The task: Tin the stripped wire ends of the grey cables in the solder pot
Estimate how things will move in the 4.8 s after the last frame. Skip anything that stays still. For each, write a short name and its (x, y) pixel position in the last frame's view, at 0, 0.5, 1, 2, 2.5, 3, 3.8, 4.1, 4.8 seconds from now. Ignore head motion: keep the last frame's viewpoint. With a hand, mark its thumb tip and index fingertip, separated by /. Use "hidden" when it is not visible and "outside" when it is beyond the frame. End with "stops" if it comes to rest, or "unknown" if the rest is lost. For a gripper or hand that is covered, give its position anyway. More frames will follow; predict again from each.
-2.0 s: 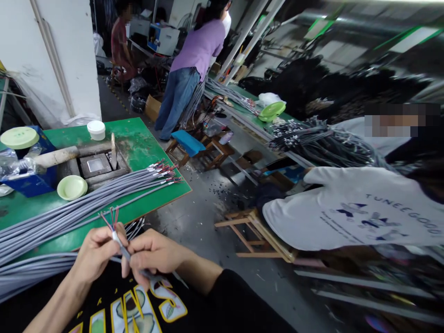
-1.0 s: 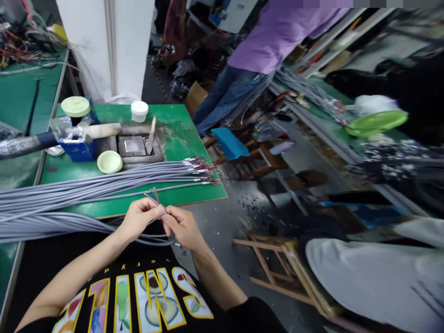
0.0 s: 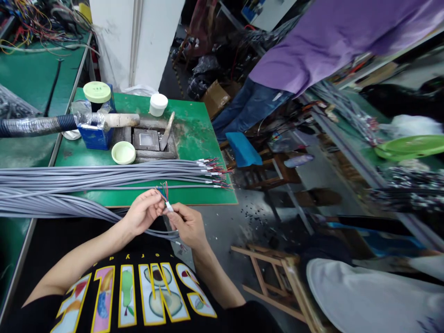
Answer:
grey cable with stripped coloured wire ends: (173, 231) (174, 233) (172, 221) (175, 228) (174, 208) (172, 201) (160, 192) (160, 192) (171, 183)
left hand: (164, 195)/(159, 200) (163, 195)/(157, 196) (162, 193)/(155, 193) (159, 190)/(154, 193) (190, 320)/(211, 305) (112, 193)/(117, 189) (117, 189)/(124, 187) stops
right hand: (167, 211)/(163, 217) (164, 213)/(161, 219) (162, 206)/(160, 198) (169, 192)/(170, 200) (186, 181)/(186, 189) (163, 161)/(167, 169) (121, 156)/(124, 159) (123, 155)/(125, 159) (153, 142)/(155, 146)

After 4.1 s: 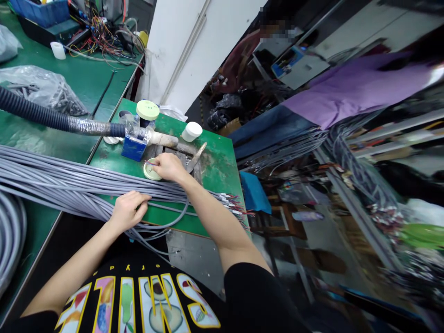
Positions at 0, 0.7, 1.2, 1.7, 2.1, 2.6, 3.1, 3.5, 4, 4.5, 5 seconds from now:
grey cable with stripped coloured wire ends: (182, 214) (190, 206) (191, 206) (195, 210) (210, 232) (212, 246) (208, 246) (199, 240) (196, 242) (193, 260) (185, 262)
left hand: (146, 200)/(152, 199) (146, 199)/(152, 199) (146, 200)/(152, 199) (145, 199)/(152, 199) (149, 200)/(155, 199) (201, 218)/(195, 208) (203, 209)/(193, 205) (196, 205)/(193, 205) (189, 210)/(193, 203) (198, 234)/(198, 237) (196, 246)/(193, 250)
right hand: (154, 167)/(154, 171) (181, 161)/(183, 165) (181, 162)/(182, 164) (185, 161)/(190, 168) (199, 191)/(206, 202) (201, 208)/(205, 221) (198, 208)/(197, 212) (196, 215)/(188, 212) (192, 222)/(185, 221) (204, 219)/(199, 212) (246, 205)/(244, 220)

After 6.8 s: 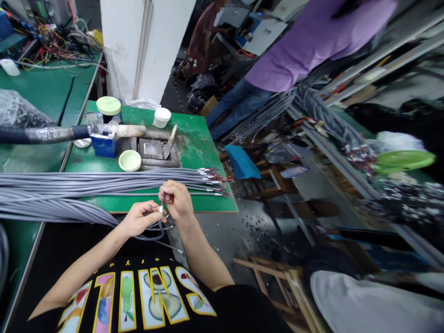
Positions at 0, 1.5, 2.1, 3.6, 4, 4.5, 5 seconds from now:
left hand: (162, 214)/(162, 217) (160, 208)/(156, 209) (151, 203)/(152, 204) (147, 207)/(152, 211) (151, 209)/(156, 215) (151, 212)/(156, 218) (152, 212)/(157, 219)
right hand: (161, 189)/(163, 197) (166, 187)/(166, 193) (158, 193)/(158, 202) (148, 189)/(150, 190) (171, 178)/(172, 185) (146, 196)/(150, 194) (149, 191)/(154, 196)

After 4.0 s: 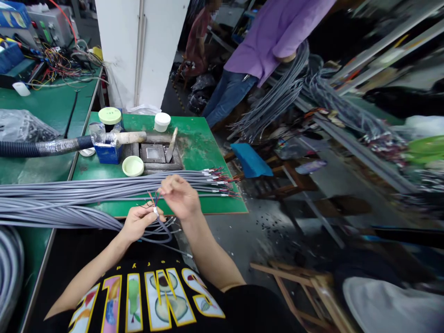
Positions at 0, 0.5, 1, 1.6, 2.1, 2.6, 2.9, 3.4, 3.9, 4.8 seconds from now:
grey cable with stripped coloured wire ends: (169, 235) (168, 235) (167, 236) (166, 236) (166, 233) (165, 233) (164, 236) (169, 225) (172, 193) (169, 195)
left hand: (157, 213)/(162, 219) (157, 216)/(163, 222) (157, 216)/(163, 223) (152, 213)/(157, 217) (151, 208)/(155, 208) (155, 206)/(156, 208) (154, 207)/(156, 206) (145, 191)/(151, 193) (109, 197)/(111, 193) (109, 196)/(113, 192)
right hand: (174, 182)/(176, 189) (150, 200)/(154, 198) (153, 195)/(158, 199) (158, 192)/(160, 198) (155, 192)/(156, 201) (148, 199)/(145, 200) (150, 207)/(144, 212) (150, 208)/(141, 202) (137, 152)/(137, 156) (134, 153)/(134, 158)

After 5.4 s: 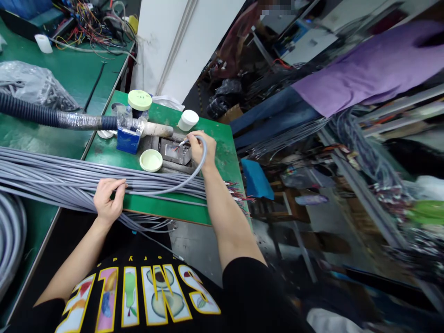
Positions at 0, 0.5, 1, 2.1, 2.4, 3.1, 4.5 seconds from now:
grey cable with stripped coloured wire ends: (193, 176) (189, 175) (208, 202) (180, 253) (183, 245) (182, 233) (187, 207)
left hand: (122, 185)/(127, 181) (123, 185)/(127, 181) (124, 185)/(130, 181) (174, 212)/(174, 222) (174, 210)/(171, 222) (170, 204)/(172, 196) (144, 188)/(147, 178)
right hand: (190, 133)/(184, 139) (185, 135)/(180, 140) (198, 153)/(190, 148) (177, 239)/(164, 235) (184, 231)/(178, 223) (173, 212)/(175, 192) (153, 167)/(151, 162)

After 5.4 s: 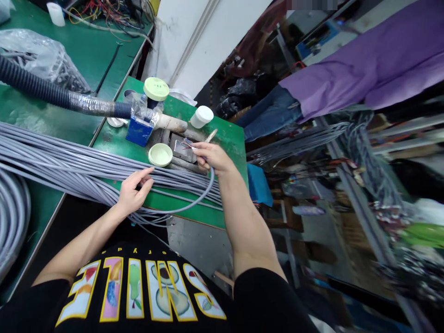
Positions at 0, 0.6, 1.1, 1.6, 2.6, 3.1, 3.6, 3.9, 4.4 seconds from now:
grey cable with stripped coloured wire ends: (202, 197) (195, 192) (208, 217) (188, 243) (193, 251) (193, 252) (194, 261) (176, 249) (204, 225)
left hand: (152, 179)/(155, 170) (152, 179)/(155, 169) (157, 183)/(161, 175) (187, 203)/(182, 208) (198, 210)/(190, 222) (195, 211)/(188, 222) (193, 202)/(185, 213) (180, 203)/(183, 196) (190, 222)/(188, 221)
right hand: (189, 151)/(187, 147) (187, 149)/(186, 146) (195, 174)/(194, 154) (178, 213)/(183, 184) (185, 221)/(190, 193) (187, 223)/(187, 195) (195, 235)/(194, 216) (187, 245)/(191, 260) (247, 225)/(233, 212)

